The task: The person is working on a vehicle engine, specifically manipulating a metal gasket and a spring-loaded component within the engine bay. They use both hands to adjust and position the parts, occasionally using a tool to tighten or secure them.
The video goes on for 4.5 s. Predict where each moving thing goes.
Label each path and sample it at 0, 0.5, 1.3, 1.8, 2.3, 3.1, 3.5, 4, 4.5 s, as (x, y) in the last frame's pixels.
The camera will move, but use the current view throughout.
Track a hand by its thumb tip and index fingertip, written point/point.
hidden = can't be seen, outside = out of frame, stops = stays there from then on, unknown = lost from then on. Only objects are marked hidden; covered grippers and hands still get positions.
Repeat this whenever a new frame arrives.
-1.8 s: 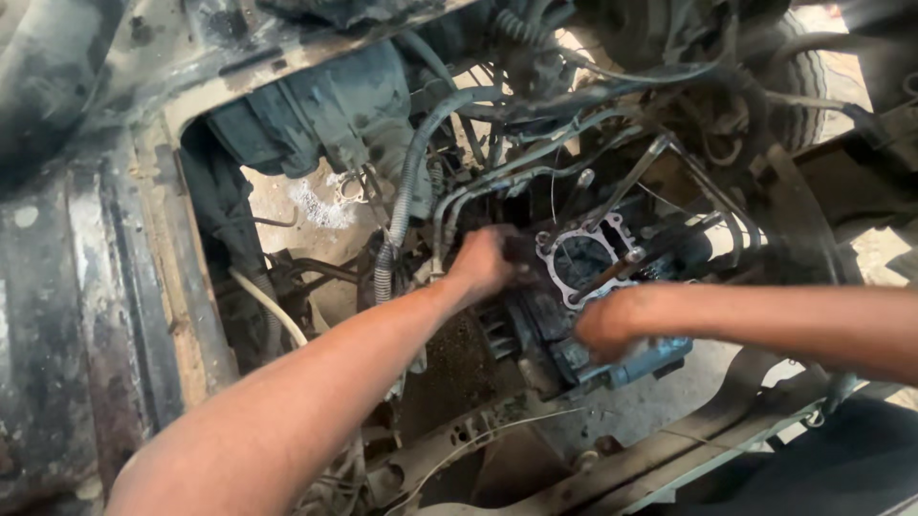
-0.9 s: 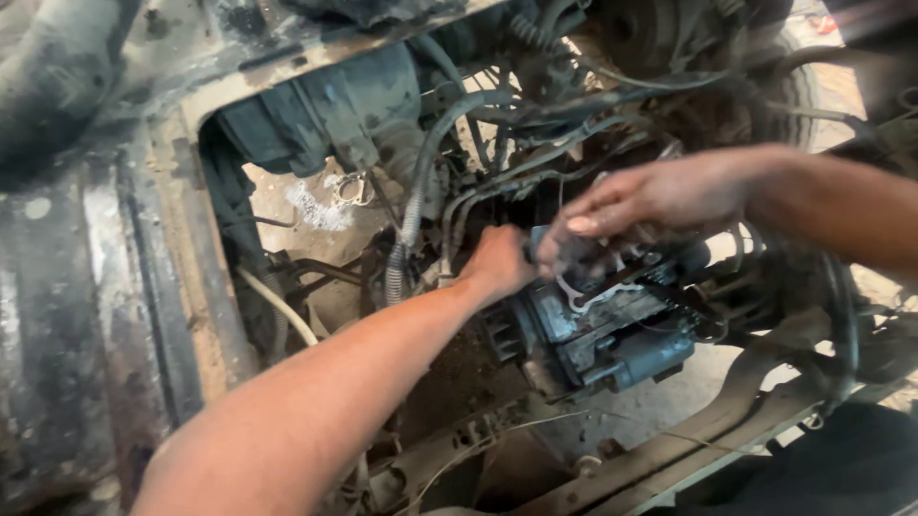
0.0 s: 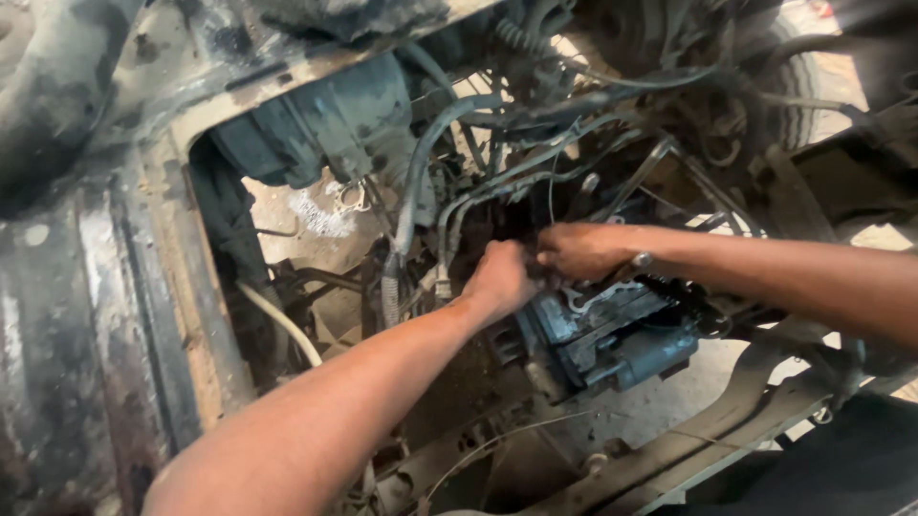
dark cleaning rag: (531, 259) (521, 254) (525, 244) (534, 253) (521, 246) (512, 241) (529, 259) (527, 258) (519, 247)
left hand: (543, 282)/(531, 268) (527, 271)/(520, 260) (524, 257)/(522, 251) (535, 273)/(524, 265) (527, 260)/(516, 252) (517, 258)/(500, 241) (528, 284)/(510, 264) (533, 274)/(519, 264) (525, 256)/(509, 251)
right hand: (537, 260)/(539, 256) (530, 267)/(529, 261) (545, 258)/(545, 263) (557, 279)/(559, 275) (562, 280)/(569, 282) (566, 293)/(570, 284) (568, 293)/(568, 281) (571, 301)/(568, 285) (560, 277)/(569, 284)

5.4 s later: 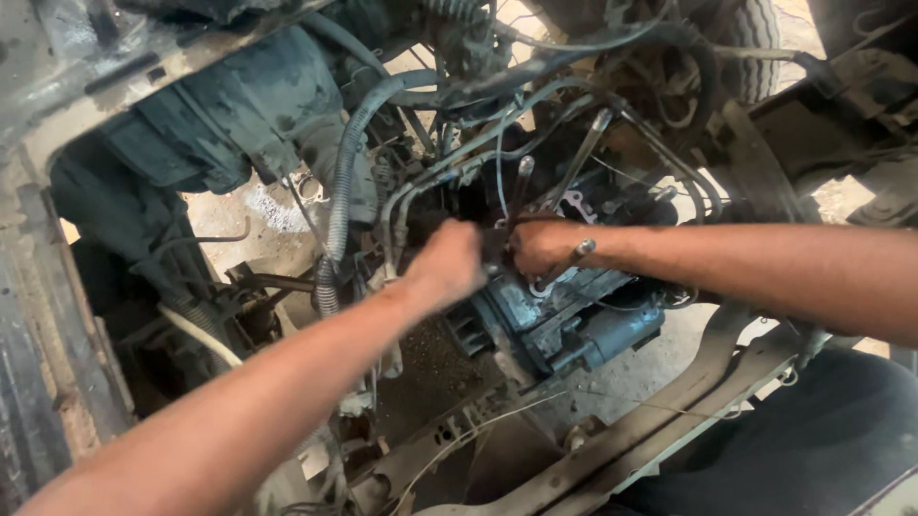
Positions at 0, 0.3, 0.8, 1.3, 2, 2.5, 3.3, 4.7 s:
dark cleaning rag: (492, 247) (489, 239) (493, 236) (491, 235) (504, 237) (503, 243) (514, 244) (522, 259)
left hand: (476, 266)/(476, 258) (487, 257)/(475, 250) (488, 261)/(477, 249) (479, 247)/(478, 248) (491, 259)/(483, 249) (496, 263)/(484, 271) (509, 256)/(510, 254) (508, 263)/(515, 264)
right hand: (525, 269)/(537, 265) (525, 271)/(535, 269) (530, 274)/(535, 272) (530, 275)/(533, 273) (548, 274)/(544, 259) (536, 232)/(531, 226) (535, 243)/(526, 237) (531, 249)/(532, 245)

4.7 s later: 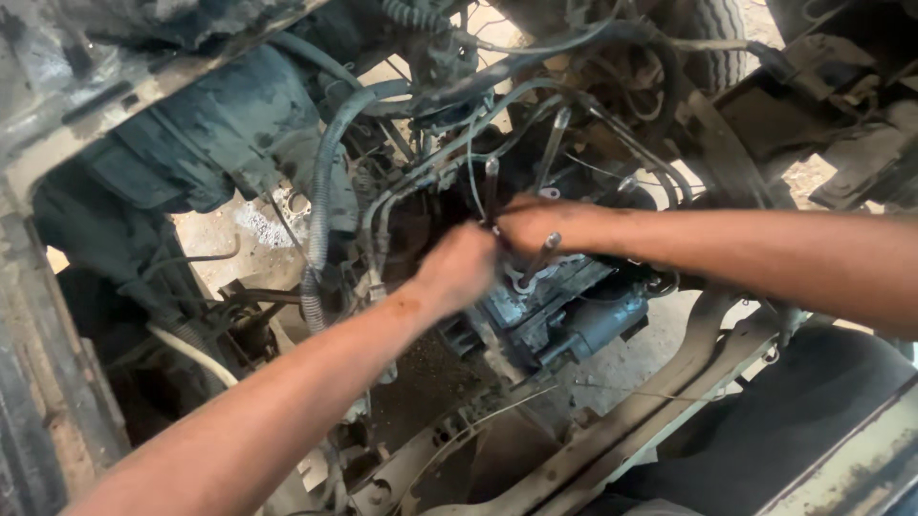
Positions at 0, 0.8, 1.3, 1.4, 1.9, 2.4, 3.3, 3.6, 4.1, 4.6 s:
dark cleaning rag: (499, 257) (484, 256) (474, 250) (478, 273) (480, 257) (479, 258) (476, 280) (491, 294) (495, 299) (481, 289)
left hand: (485, 262)/(493, 262) (491, 271)/(486, 257) (484, 270)/(480, 258) (493, 293)/(492, 274) (493, 271)/(490, 259) (491, 274)/(486, 259) (494, 298)/(469, 281) (500, 308)/(493, 292) (495, 301)/(481, 283) (489, 291)/(480, 275)
right hand: (509, 246)/(509, 242) (516, 257)/(514, 247) (521, 276)/(512, 260) (514, 280)/(510, 268) (506, 264)/(506, 254) (510, 271)/(500, 263) (485, 275)/(502, 268) (492, 271)/(499, 266) (489, 274)/(499, 266) (482, 266)/(496, 272)

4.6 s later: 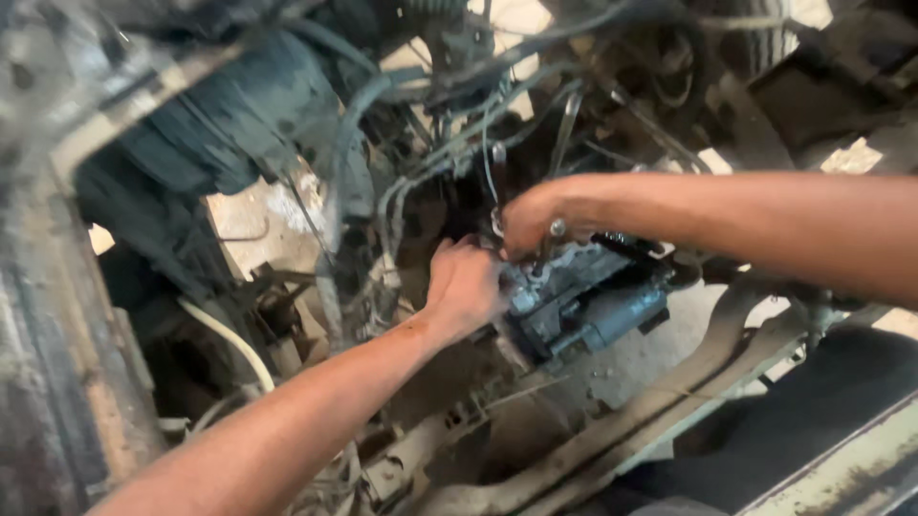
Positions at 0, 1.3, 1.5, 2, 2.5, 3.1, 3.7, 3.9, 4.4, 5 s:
dark cleaning rag: (503, 281) (528, 283) (524, 267) (525, 271) (498, 251) (489, 245) (495, 246) (511, 271) (491, 253) (491, 252)
left hand: (512, 283)/(504, 266) (526, 284)/(516, 269) (521, 267)/(515, 254) (532, 264)/(515, 253) (533, 279)/(512, 268) (524, 275)/(512, 273) (535, 283)/(512, 277) (524, 284)/(503, 283) (530, 280)/(509, 282) (533, 280)/(513, 278)
right hand: (506, 257)/(520, 264) (521, 255)/(542, 251) (525, 252)/(542, 252) (534, 254)/(538, 255) (538, 251)/(536, 255) (542, 254)/(539, 247) (513, 251)/(512, 252) (502, 252)/(490, 255) (510, 253)/(512, 257) (508, 255)/(516, 256)

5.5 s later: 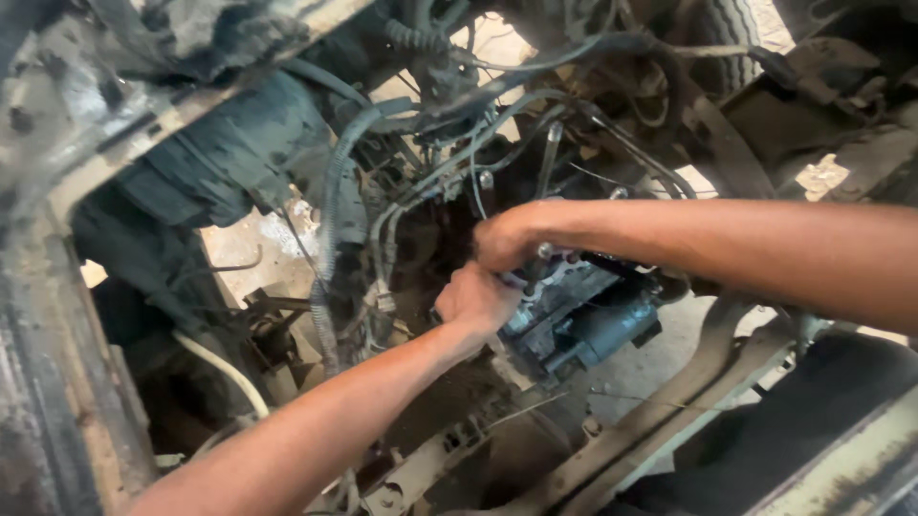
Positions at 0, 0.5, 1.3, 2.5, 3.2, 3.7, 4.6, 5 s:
dark cleaning rag: (502, 281) (481, 269) (483, 268) (530, 324) (539, 319) (484, 280) (495, 282) (494, 282)
left hand: (515, 285)/(494, 280) (509, 293)/(496, 285) (510, 301)/(492, 291) (518, 326)/(515, 327) (531, 312)/(524, 309) (457, 296)/(460, 292) (476, 292)/(492, 276) (478, 288)/(496, 268)
right hand: (493, 271)/(504, 269) (493, 272)/(505, 272) (498, 279)/(506, 280) (582, 247)/(572, 244) (583, 282)/(573, 269) (562, 290)/(539, 284) (577, 289)/(569, 285) (569, 296)/(566, 291)

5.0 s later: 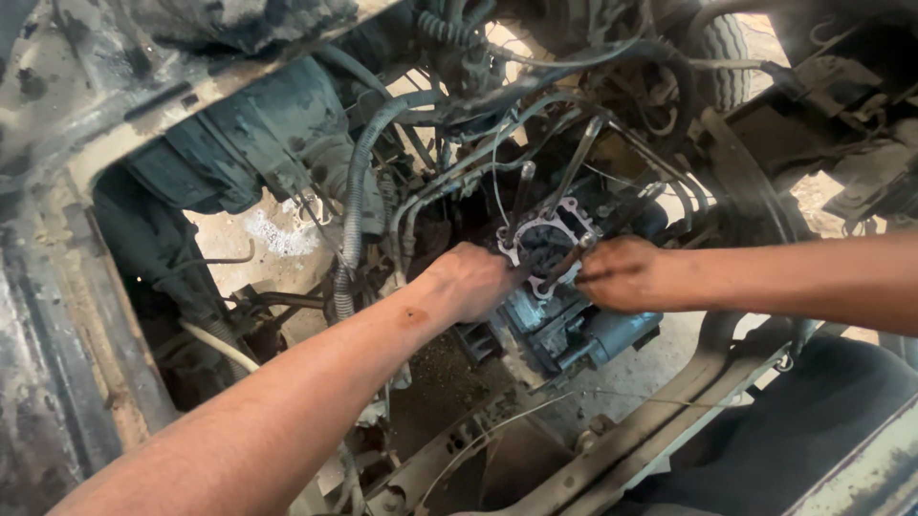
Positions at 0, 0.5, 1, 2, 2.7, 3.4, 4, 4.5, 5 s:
left hand: (497, 289)/(514, 271) (491, 298)/(502, 286) (489, 294)/(486, 295) (481, 293)/(482, 290) (470, 295)/(473, 281) (478, 283)/(477, 283) (513, 308)/(526, 301) (452, 297)/(460, 289) (457, 284)/(462, 273)
right hand: (590, 299)/(587, 295) (579, 288)/(578, 288) (590, 302)/(584, 296) (598, 304)/(583, 297) (591, 319)/(593, 309) (561, 326)/(574, 335) (535, 310)/(531, 331) (537, 318)/(535, 340) (501, 297)/(504, 322)

